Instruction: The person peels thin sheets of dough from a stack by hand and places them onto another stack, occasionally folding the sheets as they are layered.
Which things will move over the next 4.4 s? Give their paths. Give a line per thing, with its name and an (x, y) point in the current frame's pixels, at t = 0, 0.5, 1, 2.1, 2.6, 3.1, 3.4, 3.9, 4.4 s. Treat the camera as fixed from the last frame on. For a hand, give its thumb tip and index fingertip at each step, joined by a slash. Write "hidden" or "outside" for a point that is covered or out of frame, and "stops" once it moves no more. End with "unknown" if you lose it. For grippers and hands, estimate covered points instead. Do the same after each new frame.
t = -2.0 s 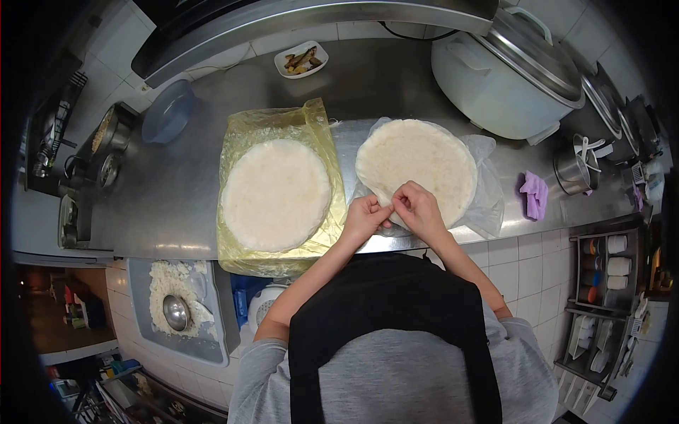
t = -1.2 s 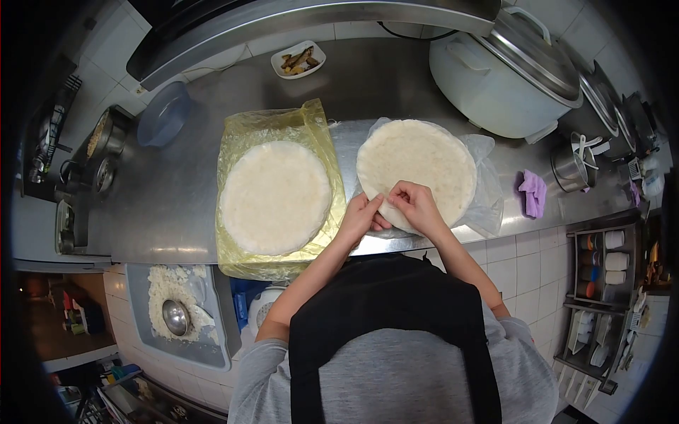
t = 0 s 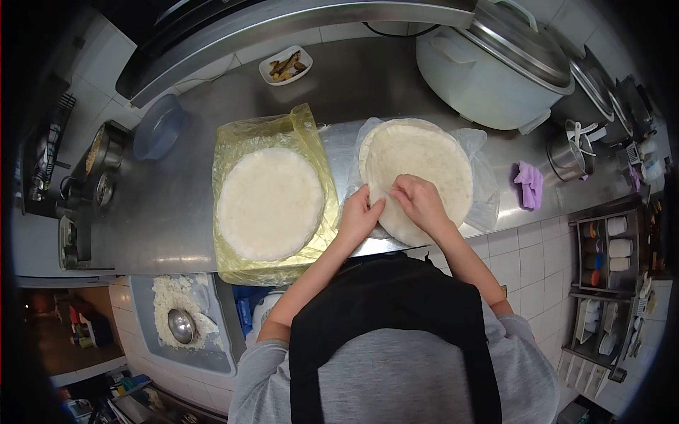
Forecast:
stack of round dough sheets: (417, 182) (421, 186) (424, 190) (420, 198) (426, 205) (429, 197) (434, 196) (436, 197) (425, 201)
thin translucent dough sheet: (416, 178) (419, 181) (418, 186) (413, 187) (421, 193) (431, 190) (439, 192) (440, 193) (427, 191)
left hand: (383, 201)/(379, 184) (382, 198)/(379, 174) (381, 194)/(377, 169) (384, 180)/(380, 162) (395, 200)/(389, 172) (383, 198)/(382, 186) (383, 199)/(382, 180) (387, 196)/(384, 180) (384, 196)/(385, 176)
right hand: (396, 192)/(400, 190) (396, 188)/(400, 186) (400, 178)/(403, 177) (413, 171)/(418, 169) (424, 187)/(429, 185) (387, 201)/(389, 190) (395, 197)/(396, 193) (391, 192)/(391, 184) (396, 190)/(400, 186)

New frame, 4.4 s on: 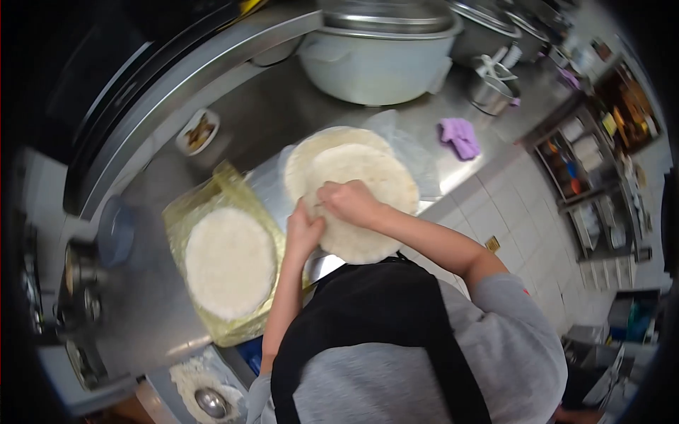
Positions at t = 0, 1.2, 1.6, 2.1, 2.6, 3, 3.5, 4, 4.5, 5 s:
thin translucent dough sheet: (355, 192) (355, 200) (353, 203) (352, 191) (357, 189) (353, 193) (353, 186) (349, 188) (346, 187) (339, 182)
left hand: (318, 214)/(312, 195) (317, 218)/(317, 213) (318, 213)/(299, 187) (398, 214)/(394, 205) (396, 199)/(389, 197) (379, 182)/(374, 179) (396, 204)/(395, 186) (391, 187)/(391, 182) (383, 175)/(380, 172) (381, 170)/(372, 157)
right hand: (327, 204)/(328, 199) (313, 203)/(317, 197) (328, 184)/(322, 161) (425, 192)/(424, 193) (396, 217)/(409, 201) (398, 213)/(408, 196) (399, 205)/(405, 193) (399, 203)/(410, 190) (402, 188)/(415, 173) (394, 184)/(395, 176)

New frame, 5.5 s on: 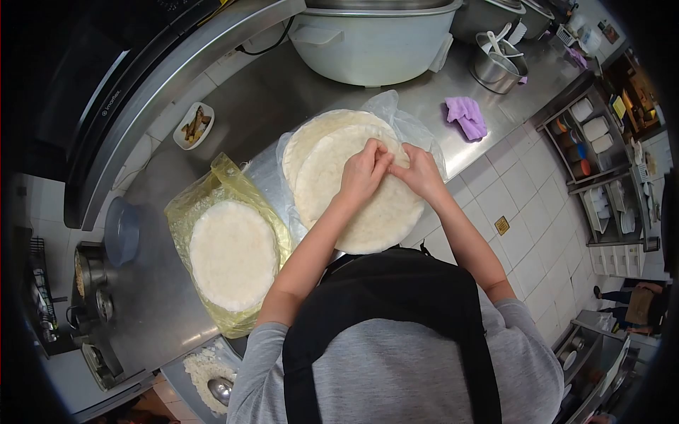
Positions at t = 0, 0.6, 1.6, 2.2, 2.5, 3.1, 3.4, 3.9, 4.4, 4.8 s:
stack of round dough sheets: (364, 196) (367, 199) (366, 195) (368, 191) (352, 170) (352, 195) (352, 195) (355, 195) stops
thin translucent dough sheet: (336, 172) (335, 173) (334, 175) (336, 179) (309, 143) (331, 177) (329, 176) (326, 176) (326, 178) (339, 172)
left hand: (394, 157)/(380, 153) (374, 153)/(371, 151) (362, 150)/(359, 151) (339, 160)/(339, 162) (297, 137)/(291, 126) (381, 168)/(373, 161) (384, 160)/(372, 156) (365, 150)/(357, 151) (368, 144)/(353, 138) (353, 145)/(346, 147)
right hand: (391, 170)/(401, 155) (395, 171)/(406, 159) (379, 152)/(392, 138) (375, 141)/(377, 135) (343, 128)/(329, 116) (397, 175)/(396, 167) (386, 169)/(391, 160) (386, 169)/(394, 159) (379, 153)/(379, 147) (376, 148)/(377, 138)

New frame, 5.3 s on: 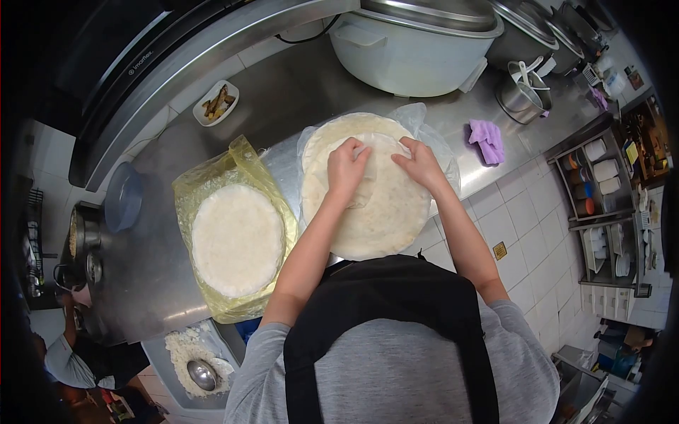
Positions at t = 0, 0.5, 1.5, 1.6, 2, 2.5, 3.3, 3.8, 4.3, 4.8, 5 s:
stack of round dough sheets: (377, 199) (377, 200) (378, 205) (378, 206) (375, 205) (373, 206) (374, 192) (365, 195) (330, 222) stops
thin translucent dough sheet: (360, 176) (359, 180) (356, 181) (354, 187) (353, 186) (349, 194) (334, 216) (315, 242) (245, 286) (197, 317) (200, 306)
left hand: (370, 149)/(359, 152) (365, 150)/(352, 152) (351, 144)/(342, 148) (343, 152)/(336, 158) (336, 153)/(329, 160) (324, 172)/(321, 181) (304, 213)/(305, 220) (291, 245)/(291, 251) (214, 273)/(212, 272) (183, 286)/(184, 289) (161, 293)/(159, 294)
right hand: (393, 156)/(397, 148) (386, 153)/(392, 143) (375, 149)/(380, 139) (377, 148)/(381, 137) (364, 146)/(368, 138) (363, 142)/(370, 136) (367, 141)/(374, 138) (363, 146)/(367, 135) (253, 263)/(253, 249) (204, 304)/(180, 288) (201, 273)/(200, 264)

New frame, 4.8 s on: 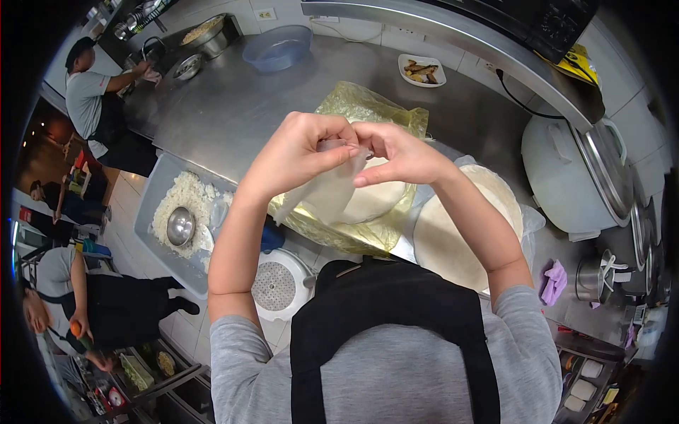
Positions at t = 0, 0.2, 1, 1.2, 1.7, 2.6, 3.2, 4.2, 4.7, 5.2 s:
stack of round dough sheets: (456, 237) (456, 237) (456, 237) (456, 237) (456, 237) (476, 233) (479, 241) (496, 216) stops
thin translucent dough sheet: (329, 185) (331, 182) (349, 164) (349, 167) (350, 169) (358, 170) stops
thin translucent dough sheet: (456, 237) (456, 237) (456, 237) (456, 237) (456, 237) (476, 233) (479, 241) (496, 216) stops
left hand: (351, 152)/(344, 154) (317, 133)/(310, 132) (322, 205)/(327, 197) (320, 208)/(325, 199) (316, 185)/(322, 167) (341, 147)/(339, 131) (439, 200)/(439, 197) (447, 231)/(446, 214) stops
right hand: (355, 183)/(336, 150) (356, 161)/(358, 155) (387, 187)/(384, 182) (389, 191)/(387, 186) (383, 189)/(384, 179) (497, 243)/(510, 233) (474, 282)/(473, 276) (470, 255)/(479, 244) (460, 245)/(464, 240) (465, 236)/(466, 235)

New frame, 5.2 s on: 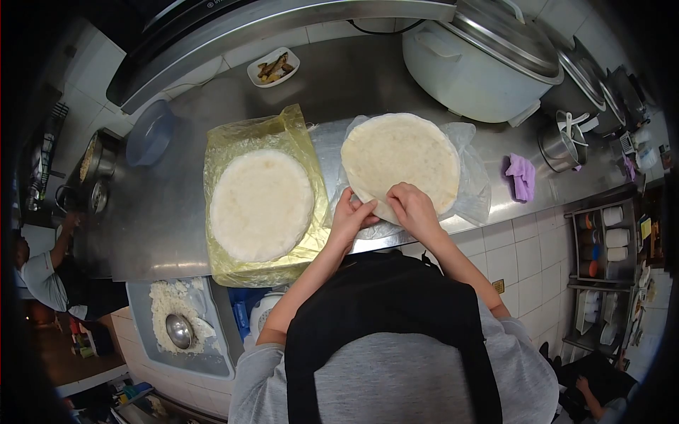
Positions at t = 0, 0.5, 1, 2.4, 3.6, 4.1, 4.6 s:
stack of round dough sheets: (400, 166) (401, 168) (403, 173) (399, 191) (408, 195) (409, 198) (413, 199)
thin translucent dough sheet: (400, 166) (398, 168) (399, 172) (387, 184) (396, 175) (394, 176) (403, 177)
left hand: (374, 204)/(364, 186) (367, 187)/(362, 179) (365, 187)/(365, 179) (362, 185)/(358, 166) (377, 170)/(371, 164) (371, 182)/(371, 166) (378, 181)/(375, 171)
right hand: (391, 200)/(392, 199) (388, 183)/(389, 179) (380, 182)/(387, 180) (390, 161)/(395, 162) (389, 148)/(396, 150) (394, 175)/(398, 174) (381, 173)/(390, 167)

